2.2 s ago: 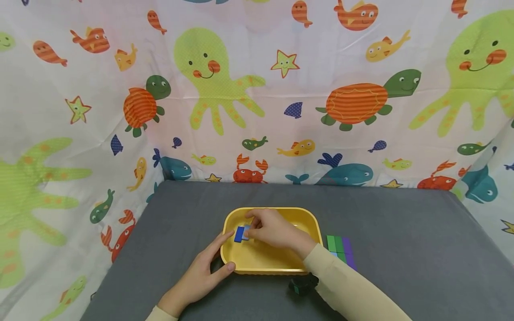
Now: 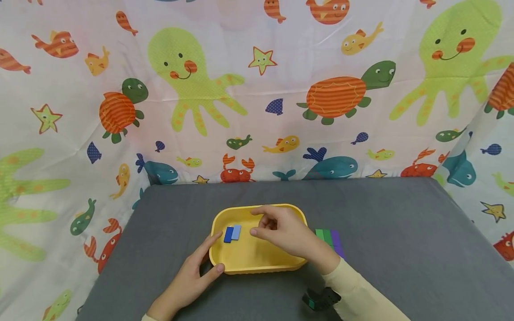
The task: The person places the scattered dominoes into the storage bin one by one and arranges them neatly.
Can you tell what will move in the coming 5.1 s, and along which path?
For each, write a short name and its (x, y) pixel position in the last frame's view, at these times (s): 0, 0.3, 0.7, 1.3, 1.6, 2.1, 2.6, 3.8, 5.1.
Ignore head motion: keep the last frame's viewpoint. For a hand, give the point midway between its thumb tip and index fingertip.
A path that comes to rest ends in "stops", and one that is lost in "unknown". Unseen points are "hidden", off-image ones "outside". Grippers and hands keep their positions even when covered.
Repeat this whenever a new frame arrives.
right hand: (252, 223) (260, 223) (272, 219) (290, 218) (299, 218) (309, 224) (325, 227) (333, 233) (336, 231)

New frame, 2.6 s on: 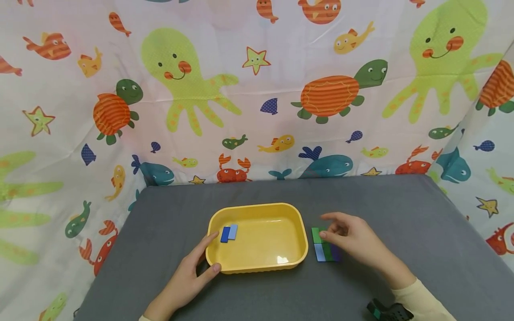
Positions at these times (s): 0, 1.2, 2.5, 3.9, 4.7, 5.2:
purple domino: (331, 234) (331, 234) (334, 231) (336, 226) (330, 220) (324, 214)
right hand: (321, 225) (329, 231) (332, 229) (334, 227) (328, 221) (322, 215)

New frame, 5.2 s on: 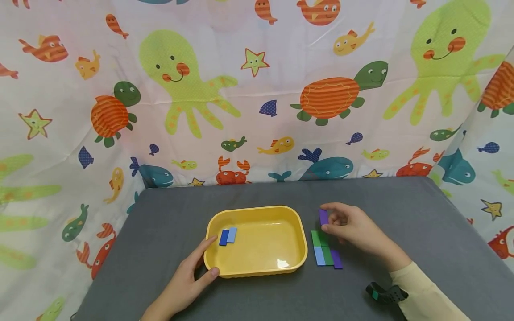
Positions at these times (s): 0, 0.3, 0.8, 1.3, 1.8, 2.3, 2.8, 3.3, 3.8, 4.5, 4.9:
purple domino: (324, 218) (315, 210) (294, 208) (269, 213) (258, 218) (245, 220) (238, 226) (240, 231) (241, 233) stops
right hand: (322, 218) (312, 212) (292, 210) (267, 215) (256, 220) (245, 222) (237, 228) (239, 233) (239, 236) stops

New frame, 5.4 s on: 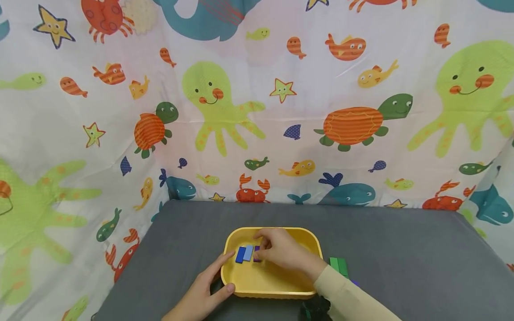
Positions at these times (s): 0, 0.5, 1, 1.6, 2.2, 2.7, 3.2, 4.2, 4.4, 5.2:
purple domino: (355, 284) (355, 284) (355, 284) (357, 289) (359, 287) (357, 280) (350, 258) (305, 251) (299, 248) (276, 240)
right hand: (255, 245) (274, 232) (331, 255) (350, 287) (355, 285) (355, 276) (346, 256) (303, 249) (297, 248) (274, 240)

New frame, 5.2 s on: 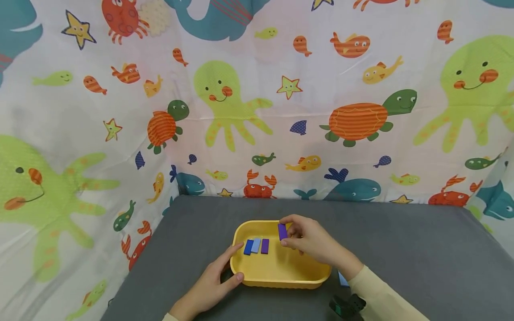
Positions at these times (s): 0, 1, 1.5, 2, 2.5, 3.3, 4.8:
purple domino: (283, 232) (271, 236) (272, 239) (274, 242) stops
right hand: (281, 233) (270, 238) (271, 241) (272, 244) (272, 245) (270, 245) (274, 237)

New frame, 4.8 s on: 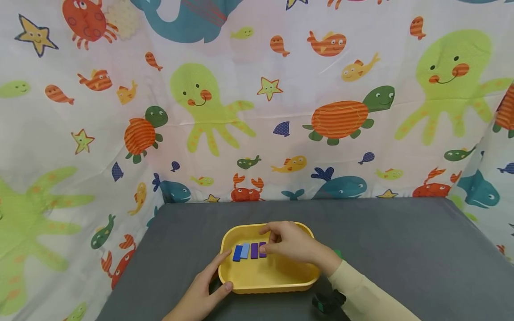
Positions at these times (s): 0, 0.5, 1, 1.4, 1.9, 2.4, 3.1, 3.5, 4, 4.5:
right hand: (262, 241) (271, 239) (282, 237) (291, 239) (307, 238) (319, 243) (332, 243) (334, 246) (334, 251) (335, 253)

